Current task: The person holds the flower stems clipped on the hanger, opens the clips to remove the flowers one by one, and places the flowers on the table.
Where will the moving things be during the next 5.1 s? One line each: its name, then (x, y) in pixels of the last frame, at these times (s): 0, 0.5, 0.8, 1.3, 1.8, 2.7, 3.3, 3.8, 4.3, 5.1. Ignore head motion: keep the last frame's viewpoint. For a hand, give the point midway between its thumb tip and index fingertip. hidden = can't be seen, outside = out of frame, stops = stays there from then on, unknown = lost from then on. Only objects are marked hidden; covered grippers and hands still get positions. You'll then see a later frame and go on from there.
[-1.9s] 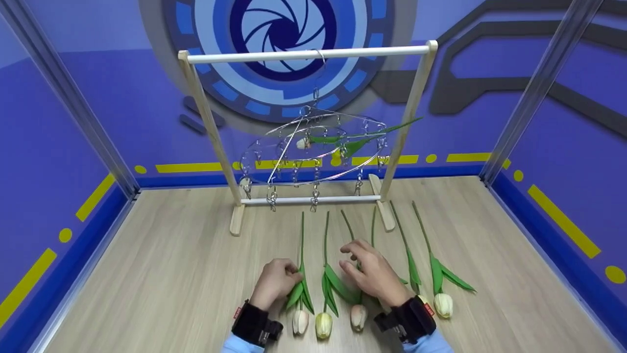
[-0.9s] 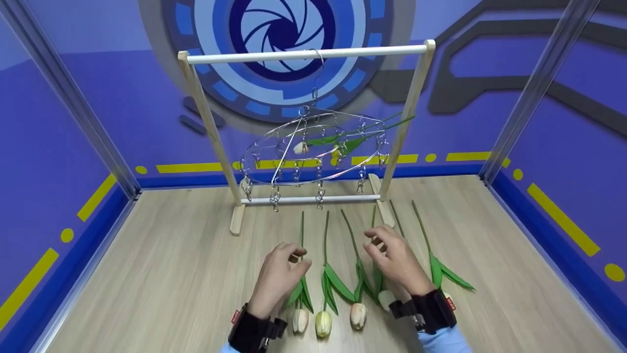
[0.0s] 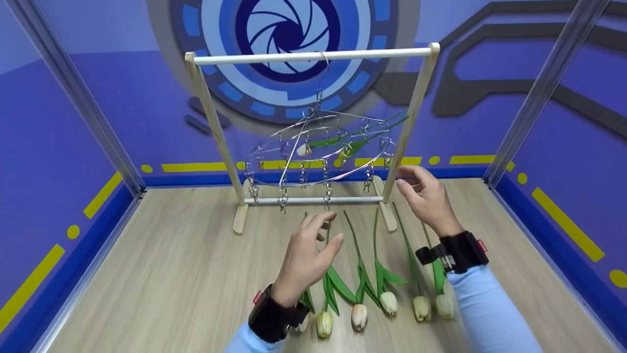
round metal clip hanger: (319, 153) (318, 151) (316, 151) (315, 150) stops
bright yellow tulip: (363, 143) (363, 143) (363, 143) (363, 143) (363, 143) (363, 143) (348, 201) (320, 216) (294, 219) (288, 223)
left hand: (343, 228) (336, 216) (332, 219) (336, 220) (333, 201) (305, 204) (269, 199) (295, 216) (325, 229) (320, 233)
right hand: (400, 178) (387, 164) (379, 168) (356, 185) (342, 199) (392, 173) (361, 185) (342, 202) (326, 209) (323, 209)

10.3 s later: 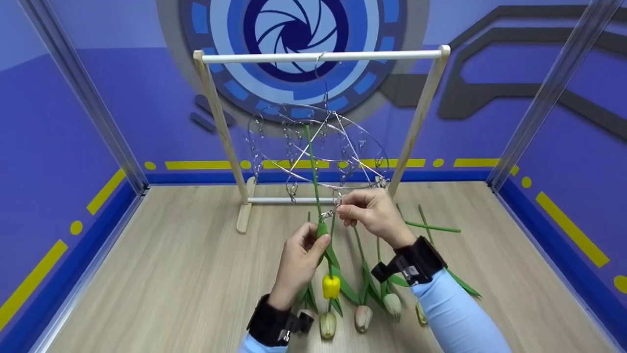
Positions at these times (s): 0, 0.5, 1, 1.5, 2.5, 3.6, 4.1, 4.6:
bright yellow tulip: (321, 223) (321, 223) (321, 223) (320, 223) (316, 229) (296, 238) (292, 245) (297, 252)
left hand: (331, 238) (331, 238) (331, 239) (331, 239) (326, 242) (303, 252) (298, 257) (302, 263)
right hand: (340, 212) (342, 213) (344, 212) (344, 212) (345, 208) (352, 200) (355, 207) (359, 215)

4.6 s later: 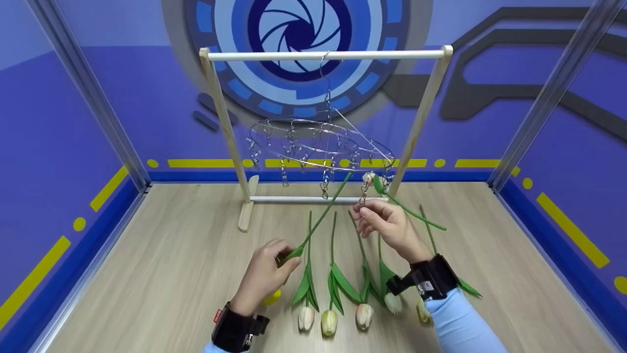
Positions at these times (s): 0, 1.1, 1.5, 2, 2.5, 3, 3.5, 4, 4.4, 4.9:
bright yellow tulip: (299, 250) (294, 237) (288, 238) (290, 239) (291, 242) (293, 250) (291, 255) (292, 264) stops
left hand: (303, 261) (297, 261) (293, 257) (288, 256) (286, 260) (287, 267) (285, 271) (284, 274) (281, 273) (284, 266)
right hand: (361, 214) (363, 231) (363, 234) (361, 242) (355, 247) (353, 249) (352, 250) (351, 252) (353, 251) (369, 242)

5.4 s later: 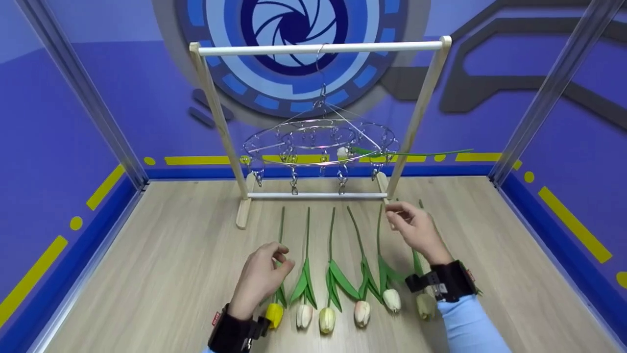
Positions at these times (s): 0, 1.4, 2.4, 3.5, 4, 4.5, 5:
pale pink tulip: (381, 153) (388, 147) (384, 163) (364, 192) (354, 201) (345, 208) (339, 209)
left hand: (296, 260) (314, 252) (340, 226) (352, 224) (362, 208) (357, 213) (351, 217)
right hand: (390, 213) (406, 150) (391, 158) (368, 180) (357, 186) (362, 189) (365, 208)

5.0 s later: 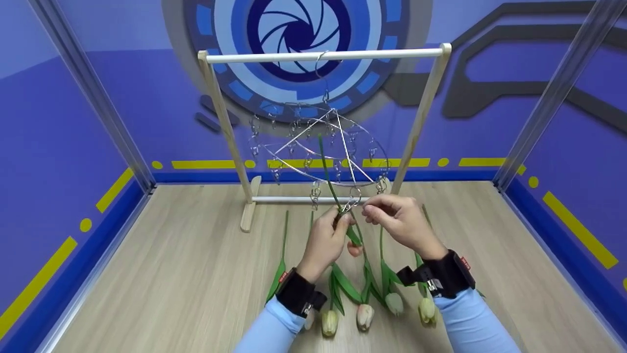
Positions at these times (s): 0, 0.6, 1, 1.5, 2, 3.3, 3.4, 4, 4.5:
pale pink tulip: (342, 213) (338, 216) (337, 217) (336, 219) (335, 218) (331, 218) (331, 218) (333, 221) (333, 223)
left hand: (354, 221) (350, 225) (349, 228) (348, 232) (343, 226) (345, 226) (345, 226) (346, 230) (345, 233)
right hand: (368, 212) (358, 210) (351, 210) (350, 213) (348, 213) (343, 212) (343, 213) stops

